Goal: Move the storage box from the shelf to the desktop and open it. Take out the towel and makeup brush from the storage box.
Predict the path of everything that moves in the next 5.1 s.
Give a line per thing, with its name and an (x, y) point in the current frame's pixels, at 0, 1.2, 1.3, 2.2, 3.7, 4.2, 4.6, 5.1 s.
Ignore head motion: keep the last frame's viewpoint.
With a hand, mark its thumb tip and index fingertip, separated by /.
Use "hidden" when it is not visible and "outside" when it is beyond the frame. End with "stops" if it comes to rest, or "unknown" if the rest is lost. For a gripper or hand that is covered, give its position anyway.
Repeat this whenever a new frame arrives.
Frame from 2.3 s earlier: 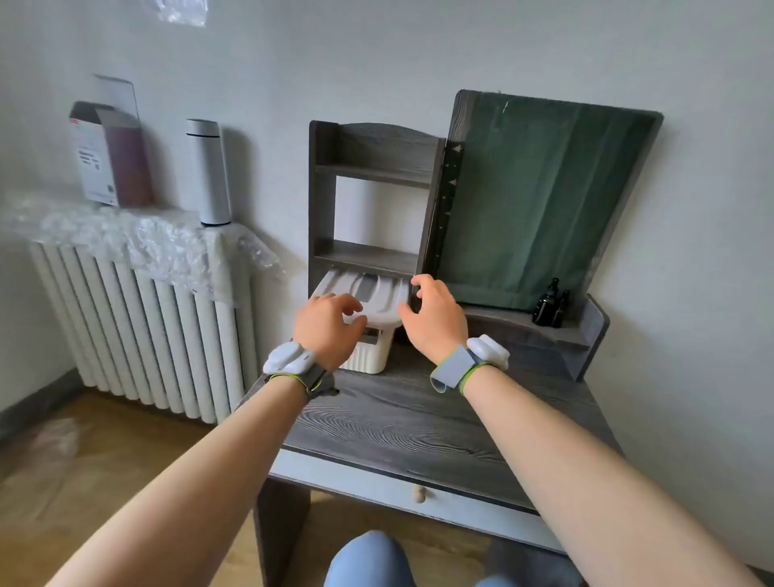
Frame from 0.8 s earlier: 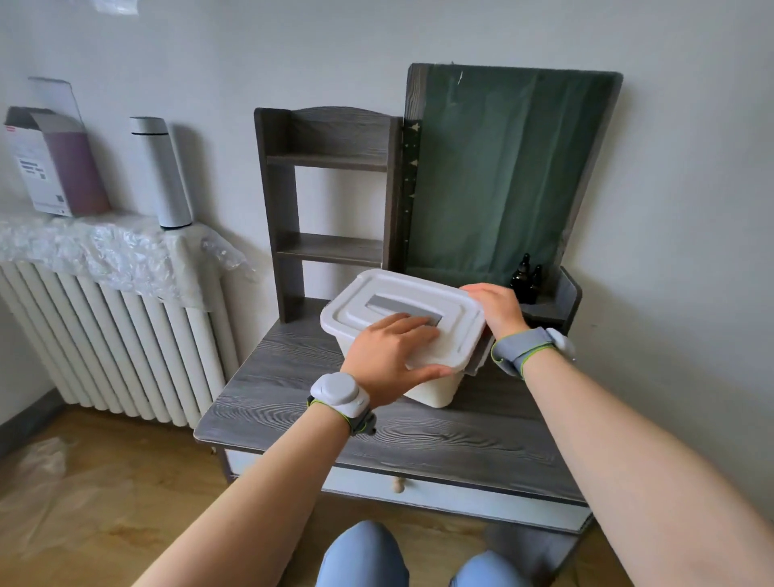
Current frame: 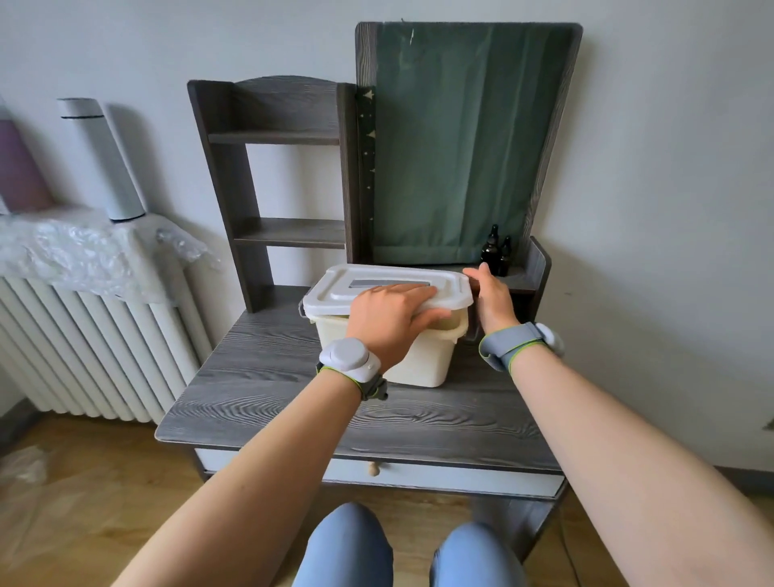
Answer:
cream plastic storage box: (399, 345) (388, 332) (388, 332) (382, 324) (222, 341) (242, 343) (240, 336) (266, 308)
white box lid with gray handle: (387, 290) (226, 288) (224, 299) (204, 328) (232, 420) stops
left hand: (448, 307)/(435, 286) (166, 294)/(166, 293) (169, 311)/(169, 310) (148, 372)/(149, 353) (105, 343)/(137, 342) (195, 307)/(184, 293) (168, 330)/(183, 317) (182, 299)/(189, 285)
right hand: (478, 264)/(458, 273) (351, 275)/(348, 263) (329, 283)/(331, 277) (318, 328)/(319, 326) (244, 364)/(249, 358) (265, 367)/(271, 364) (220, 375)/(245, 348) (293, 342)/(261, 287)

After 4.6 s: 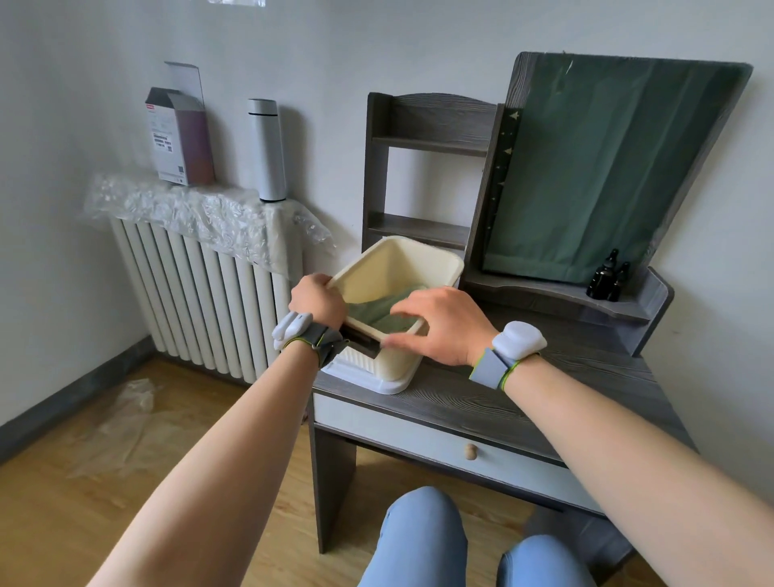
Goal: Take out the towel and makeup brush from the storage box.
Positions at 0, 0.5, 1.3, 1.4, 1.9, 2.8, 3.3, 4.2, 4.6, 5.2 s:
cream plastic storage box: (389, 307) (419, 286) (441, 292) (442, 293) (420, 279) (385, 307) (380, 311) (406, 287) (418, 279) (424, 279)
white box lid with gray handle: (369, 375) (369, 375) (369, 375) (369, 375) (369, 375) (369, 375) (369, 375) (405, 341) (418, 323) (438, 321)
green cloth pouch (towel): (381, 313) (381, 313) (397, 319) (398, 319) (444, 240) (519, 341) (512, 356) (519, 359) stops
left hand: (326, 293)/(334, 285) (353, 268)/(358, 258) (370, 271)/(373, 257) (371, 270)/(376, 255) (365, 261)/(370, 249) (323, 297)/(335, 297) (313, 289)/(325, 309) (363, 279)/(368, 289) (382, 273)/(380, 279) (424, 284)/(394, 270)
right hand: (384, 333)/(394, 318) (425, 322)/(403, 271) (418, 346)/(419, 301) (414, 345)/(411, 301) (450, 261)/(458, 236) (504, 341)/(515, 346) (508, 356)/(537, 352) (436, 282)/(440, 284) (449, 274)/(447, 279) (479, 289)/(482, 277)

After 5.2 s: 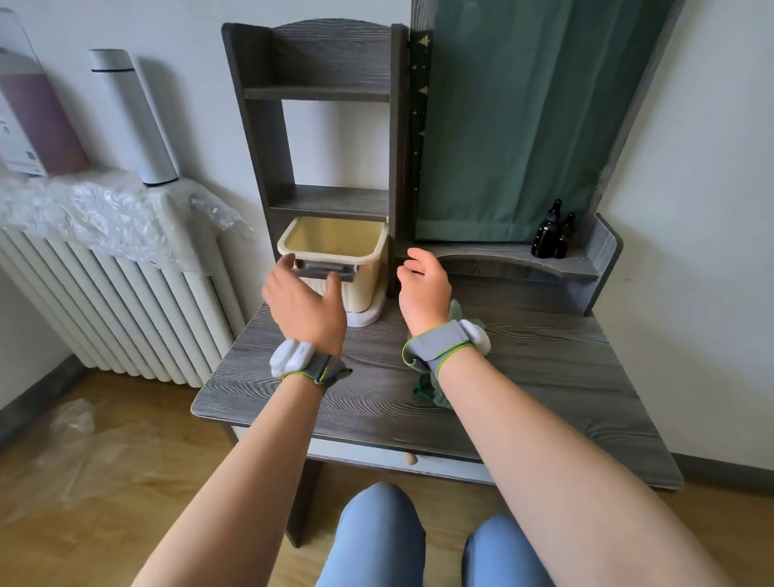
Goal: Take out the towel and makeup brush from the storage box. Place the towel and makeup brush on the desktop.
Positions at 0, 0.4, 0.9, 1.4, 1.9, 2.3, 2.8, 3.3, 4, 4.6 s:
green cloth pouch (towel): (450, 351) (450, 351) (464, 352) (481, 344) (495, 340) (495, 345) (485, 346) (485, 341) (483, 348) (497, 341)
left hand: (333, 273)/(296, 261) (445, 343)/(436, 330) (452, 357)/(451, 350) (479, 375)/(482, 330) (498, 350)/(496, 326) (493, 360)/(491, 341) (482, 363)/(480, 350) (477, 348)/(469, 340) (466, 366)/(463, 365) (480, 363)/(507, 346)
right hand: (402, 270)/(407, 253) (475, 335)/(476, 317) (461, 366)/(459, 353) (494, 348)/(494, 330) (508, 342)/(503, 330) (507, 359)/(507, 349) (505, 360)/(508, 352) (515, 353)/(516, 342) (536, 360)/(516, 356) (534, 357)/(516, 324)

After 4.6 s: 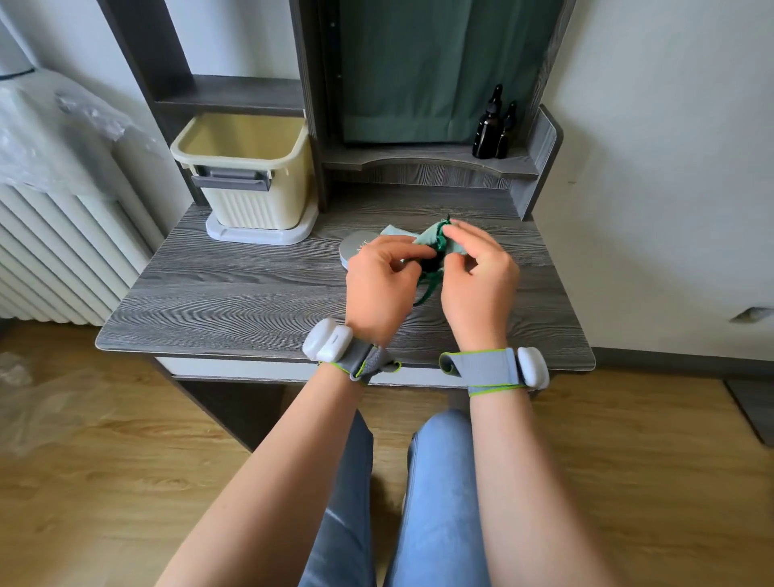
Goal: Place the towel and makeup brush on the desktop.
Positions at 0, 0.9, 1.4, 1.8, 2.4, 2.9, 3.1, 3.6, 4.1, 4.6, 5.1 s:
green cloth pouch (towel): (426, 244) (429, 255) (433, 237) (435, 243) (429, 236) (441, 240) (437, 239) (432, 263) (441, 277) (437, 291) (507, 267)
bunch of green makeup brushes: hidden hidden hidden (459, 198) (452, 187) (480, 203) (477, 205) (461, 222) (456, 224) (440, 173) (461, 240)
left hand: (408, 269)/(436, 249) (399, 273)/(431, 225) (412, 276)/(423, 209) (417, 209)/(437, 197) (418, 219)/(424, 213) (434, 235)/(437, 222) (427, 253)/(432, 238) (418, 278)/(418, 273) (448, 235)/(440, 255) (429, 168)/(431, 191) (436, 263)/(430, 272)
right hand: (463, 257)/(445, 225) (458, 263)/(442, 235) (438, 271)/(444, 222) (445, 232)/(438, 205) (439, 243)/(430, 215) (449, 239)/(445, 249) (440, 227)/(432, 236) (426, 269)/(426, 267) (425, 268)/(421, 268) (447, 285)/(443, 277) (516, 274)/(519, 276)

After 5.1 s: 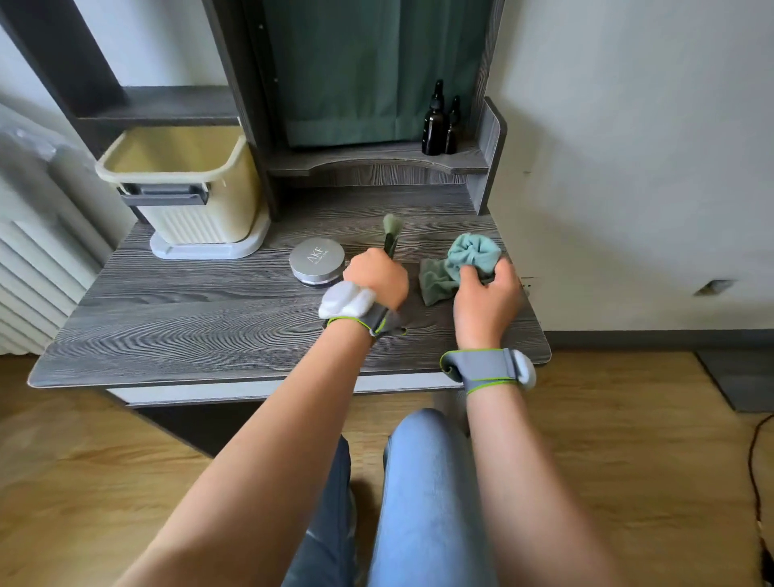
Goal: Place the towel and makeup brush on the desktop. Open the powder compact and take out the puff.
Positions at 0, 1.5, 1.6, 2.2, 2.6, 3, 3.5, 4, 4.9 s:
green cloth pouch (towel): (460, 264) (321, 156) (251, 104) (176, 150) hidden hidden hidden hidden hidden
bunch of green makeup brushes: (389, 246) hidden hidden (297, 253) (297, 253) (371, 262) (399, 262) stops
round powder compact base: (318, 270) (318, 270) (318, 270) (318, 270) (318, 270) (318, 270) (318, 270) (318, 270) (303, 248)
left hand: (388, 265)/(385, 275) (326, 276)/(316, 255) (308, 275)/(300, 262) (292, 270)/(287, 264) (314, 279)/(317, 267) (372, 293)/(379, 280) (396, 283)/(400, 275) (353, 271)/(321, 217) (319, 260)/(298, 212)
right hand: (469, 271)/(473, 272) (332, 157)/(331, 150) (265, 113)/(264, 91) (203, 151)/(188, 132) (384, 200)/(373, 190) (385, 277)/(389, 263) (416, 268)/(410, 249) (405, 252)/(408, 231) (292, 253)/(317, 228)

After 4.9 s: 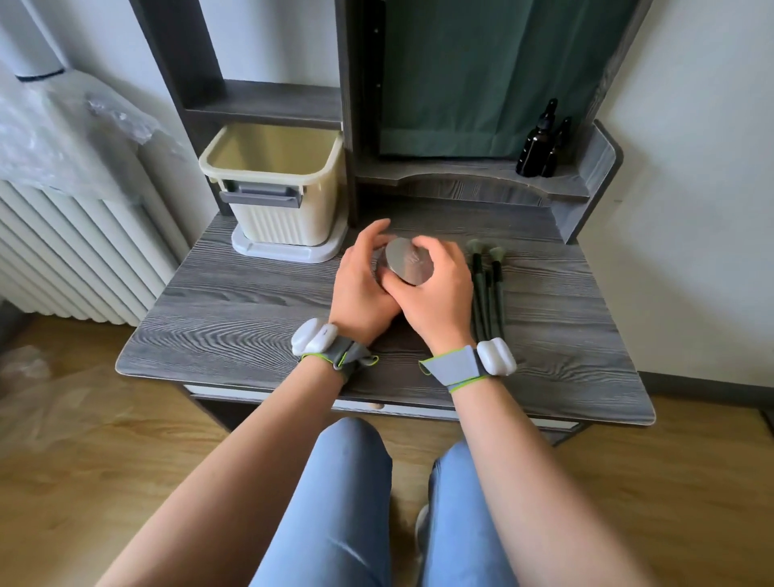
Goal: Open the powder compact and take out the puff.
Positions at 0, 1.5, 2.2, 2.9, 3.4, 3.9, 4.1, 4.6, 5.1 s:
round powder compact base: (397, 266) (397, 269) (396, 270) (386, 263) (370, 263) (379, 266) (382, 266) (391, 267) (388, 270)
round silver compact lid: (408, 260) (408, 261) (405, 261) (430, 251) (432, 263) stops
white powder puff: hidden hidden hidden (379, 265) (379, 265) (379, 265) (379, 265) (393, 264) (443, 260)
left hand: (407, 279)/(390, 226) (404, 283)/(393, 233) (398, 279)/(391, 232) (418, 288)/(380, 233) (395, 282)/(355, 245) (402, 288)/(362, 245) (404, 284)/(367, 242) (411, 272)/(377, 232) (410, 295)/(359, 232)
right hand: (382, 269)/(408, 245) (378, 265)/(422, 231) (382, 273)/(415, 229) (399, 256)/(446, 215) (410, 268)/(447, 252) (415, 276)/(432, 263) (402, 262)/(409, 263) (401, 266)/(403, 272) (445, 266)/(447, 266)

